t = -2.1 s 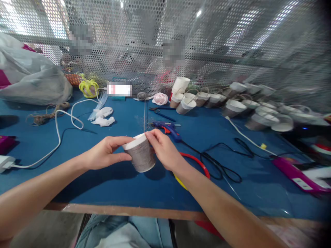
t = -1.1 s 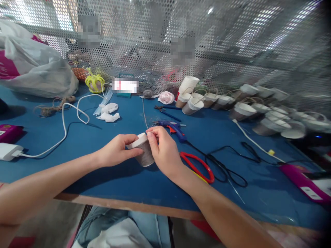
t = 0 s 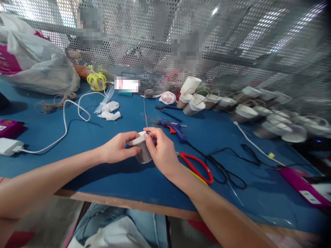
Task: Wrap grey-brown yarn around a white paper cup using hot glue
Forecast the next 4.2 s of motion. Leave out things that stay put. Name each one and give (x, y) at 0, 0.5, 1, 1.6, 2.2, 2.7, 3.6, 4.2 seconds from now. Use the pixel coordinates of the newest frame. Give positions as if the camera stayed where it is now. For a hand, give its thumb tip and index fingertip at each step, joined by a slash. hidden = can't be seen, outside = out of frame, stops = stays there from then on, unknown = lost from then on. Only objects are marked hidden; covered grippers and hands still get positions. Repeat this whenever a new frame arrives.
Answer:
yarn-wrapped white paper cup: (143, 148) (143, 148) (143, 148) (144, 148) (143, 146) (141, 140) stops
blue hot glue gun: (173, 127) (173, 127) (173, 127) (173, 127) (173, 125) (180, 130) (174, 141) (174, 141)
left hand: (140, 149)/(140, 147) (139, 147)/(136, 147) (140, 146)/(134, 146) (141, 146)/(136, 147) (138, 143)/(135, 145) (137, 138)/(134, 140) stops
right hand: (147, 136)/(146, 136) (147, 135)/(146, 133) (148, 134)/(146, 133) (140, 122)/(141, 124) (176, 133)/(176, 129) (168, 138)/(167, 141) (167, 147)/(165, 149) (167, 147)/(165, 151)

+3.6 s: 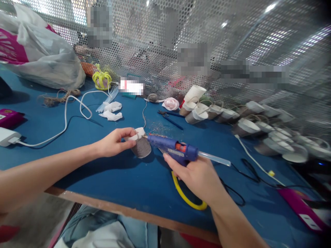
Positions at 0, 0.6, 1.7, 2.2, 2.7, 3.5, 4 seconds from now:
right hand: (167, 154)/(165, 155) (168, 154)/(165, 157) (166, 153)/(164, 157) (166, 156)/(164, 158) (168, 154)/(167, 159) (167, 154)/(167, 161) (168, 154)/(169, 165)

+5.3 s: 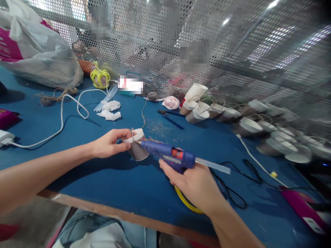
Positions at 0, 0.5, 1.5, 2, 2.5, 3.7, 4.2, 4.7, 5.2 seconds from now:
blue hot glue gun: (171, 154) (178, 148) (178, 146) (178, 147) (175, 152) (177, 145) (177, 145) stops
right hand: (163, 158)/(162, 164) (166, 155)/(170, 166) (167, 153)/(171, 164) (166, 155)/(172, 168) (165, 159)/(171, 173) (166, 151)/(169, 161) (166, 151)/(170, 162) (167, 152)/(173, 165) (167, 154)/(173, 166)

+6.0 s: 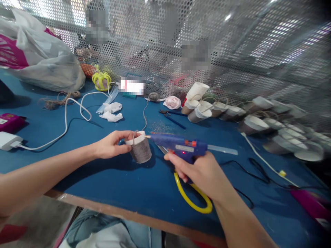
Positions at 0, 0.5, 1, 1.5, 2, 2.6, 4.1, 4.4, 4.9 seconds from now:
yarn-wrapped white paper cup: (140, 148) (141, 151) (143, 156) (139, 161) (138, 167) (135, 163) (139, 167) (136, 165) (136, 165)
blue hot glue gun: (182, 147) (176, 128) (178, 136) stops
grey-brown yarn strand: (144, 114) (144, 114) (144, 114) (144, 119) (147, 118) (157, 121) (150, 122) (154, 121) (153, 121)
left hand: (133, 146)/(129, 147) (129, 156)/(130, 156) (129, 161)/(132, 161) (130, 159)/(132, 160) (131, 159)/(131, 159) (131, 154)/(129, 154) (146, 158)/(141, 158) (140, 155)/(133, 158) (138, 158)/(134, 159)
right hand: (167, 154)/(170, 161) (175, 132)/(175, 139) (147, 142)/(138, 139) (147, 143)/(136, 138) (140, 147)/(141, 151) (155, 153)/(155, 159) (152, 158)/(155, 162) (154, 157)/(156, 164) (151, 159)/(154, 163)

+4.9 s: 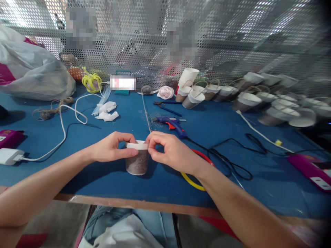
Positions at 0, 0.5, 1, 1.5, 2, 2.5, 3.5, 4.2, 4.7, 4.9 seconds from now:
yarn-wrapped white paper cup: (137, 158) (138, 154) (138, 154) (138, 153) (138, 152) (139, 152) (139, 144) (141, 139) stops
blue hot glue gun: (173, 124) (173, 124) (173, 124) (173, 124) (173, 124) (173, 124) (171, 123) (176, 123) (172, 137) (169, 139)
grey-brown yarn strand: (146, 114) (147, 114) (146, 114) (146, 113) (146, 112) (144, 115) (134, 110) stops
left hand: (138, 151)/(134, 153) (126, 121)/(122, 134) (139, 153)/(142, 154) (137, 150)/(138, 151) (137, 149)/(137, 151) (136, 147)/(137, 147) (135, 143)/(131, 147) (135, 139)/(132, 144) (135, 137)/(132, 142) (135, 137)/(132, 141)
right hand: (150, 150)/(153, 153) (154, 151)/(156, 154) (151, 151)/(153, 156) (152, 147)/(153, 152) (152, 146)/(152, 151) (155, 128)/(153, 131) (173, 118)/(177, 120) (166, 133)/(165, 133) (162, 146)/(164, 148) (161, 144)/(160, 148)

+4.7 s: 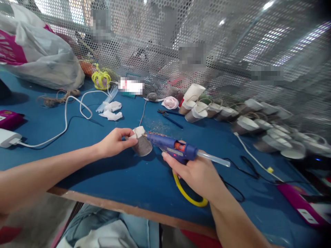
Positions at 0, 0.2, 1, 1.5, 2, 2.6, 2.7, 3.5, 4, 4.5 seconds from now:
right hand: (164, 153)/(165, 156) (164, 152)/(162, 156) (163, 154)/(161, 158) (164, 154)/(161, 157) (165, 154)/(162, 157) (165, 153)/(162, 156) (164, 154)/(161, 157) (165, 153)/(163, 157) (165, 153)/(167, 160) (165, 150)/(173, 165)

